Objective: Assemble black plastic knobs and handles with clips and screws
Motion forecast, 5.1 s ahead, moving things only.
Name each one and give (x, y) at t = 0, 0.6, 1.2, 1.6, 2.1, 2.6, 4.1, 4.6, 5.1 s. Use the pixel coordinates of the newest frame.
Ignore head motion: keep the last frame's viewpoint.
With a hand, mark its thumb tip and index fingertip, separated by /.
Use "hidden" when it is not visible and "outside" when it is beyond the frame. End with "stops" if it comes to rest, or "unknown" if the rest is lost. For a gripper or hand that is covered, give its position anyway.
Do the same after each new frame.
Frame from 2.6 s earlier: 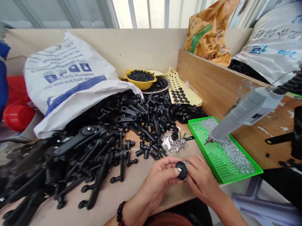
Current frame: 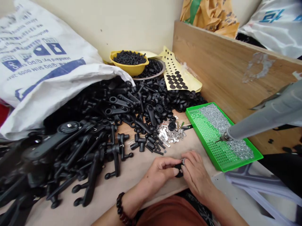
left hand: (181, 172)/(184, 163) (180, 171)/(186, 165) (180, 171)/(185, 164) (181, 168)/(185, 163) (182, 172)/(185, 166) (183, 168)/(186, 163) (179, 169)/(185, 163) (180, 168)/(184, 162) (183, 165)/(185, 163)

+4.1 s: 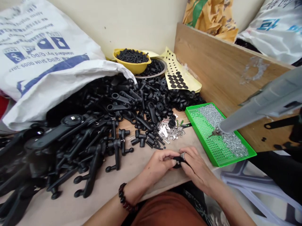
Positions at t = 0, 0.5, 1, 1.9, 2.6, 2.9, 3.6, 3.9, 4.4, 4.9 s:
round black knob with metal clip: (177, 162) (178, 162) (179, 162) (179, 158) (187, 151) (186, 150) (184, 154) (191, 153) (178, 156) (177, 152)
short black plastic handle piece: (151, 143) (151, 143) (151, 143) (151, 143) hidden hidden (173, 155) (172, 155) (169, 155) (173, 160)
left hand: (178, 164)/(183, 159) (179, 163)/(183, 158) (182, 160)/(183, 158) (181, 157)/(182, 156) (152, 148)/(161, 143) (148, 144)/(152, 146) (174, 156)/(176, 154) (173, 157)/(174, 152) (169, 156)/(170, 151) (176, 161)/(177, 157)
right hand: (182, 162)/(180, 164) (184, 161)/(181, 165) (183, 159)/(182, 165) (187, 158)/(183, 155) (190, 150)/(190, 159) (190, 148)/(191, 158) (189, 153)/(190, 163) (194, 152)/(195, 162) (182, 155)/(182, 157) (182, 162)/(180, 158)

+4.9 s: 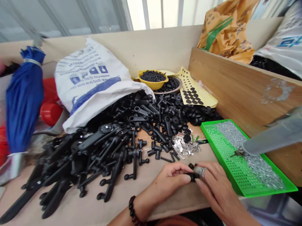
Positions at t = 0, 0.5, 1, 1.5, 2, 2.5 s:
round black knob with metal clip: (194, 169) (195, 171) (198, 171) (212, 171) (203, 173) (193, 168)
short black plastic handle piece: (190, 177) (193, 180) (192, 178) (192, 175) (197, 178) (195, 179)
left hand: (194, 179)/(194, 175) (197, 183)/(204, 178) (195, 184)/(201, 175) (195, 180)/(197, 170) (200, 181)/(201, 172) (193, 183)/(201, 176)
right hand: (199, 181)/(197, 176) (203, 181)/(198, 174) (201, 178)/(196, 177) (210, 176)/(206, 165) (206, 180)/(201, 168) (203, 183)/(202, 190)

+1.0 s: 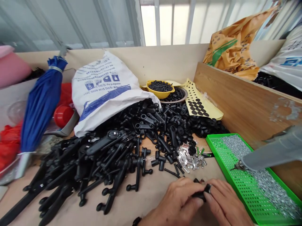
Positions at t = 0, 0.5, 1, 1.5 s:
round black knob with metal clip: (206, 188) (221, 189) (212, 191) (201, 184)
short black plastic handle piece: (199, 196) (200, 192) (206, 196) (203, 197)
left hand: (203, 203)/(209, 193) (204, 198)/(205, 187) (209, 200)/(209, 190) (201, 201)/(210, 195)
right hand: (209, 197)/(203, 195) (219, 195)/(214, 182) (215, 200)/(209, 185) (212, 202)/(211, 211)

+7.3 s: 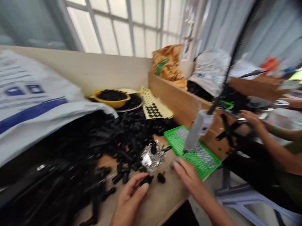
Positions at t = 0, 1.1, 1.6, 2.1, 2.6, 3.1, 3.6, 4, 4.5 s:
short black plastic handle piece: (147, 181) hidden hidden (155, 195) (153, 193) (153, 193) (152, 194) (153, 195) (147, 190)

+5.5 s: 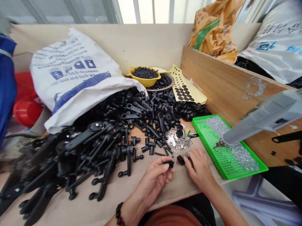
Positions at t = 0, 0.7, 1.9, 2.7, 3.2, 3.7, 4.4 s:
round black knob with metal clip: (181, 160) (192, 160) (189, 169) (190, 172) (195, 168) (194, 169) (193, 168)
short black plastic handle piece: (169, 164) (177, 170) (181, 170) (182, 171) (186, 169) (184, 169) (184, 170)
left hand: (171, 164)/(172, 160) (176, 168)/(179, 166) (179, 159)/(184, 172) (179, 160)/(183, 174) (183, 160)/(184, 168) (186, 170)/(191, 170) (185, 173)/(191, 172)
right hand: (186, 157)/(188, 164) (197, 157)/(202, 166) (197, 168)/(194, 170) (195, 170)/(191, 171) (197, 166)/(192, 169) unknown

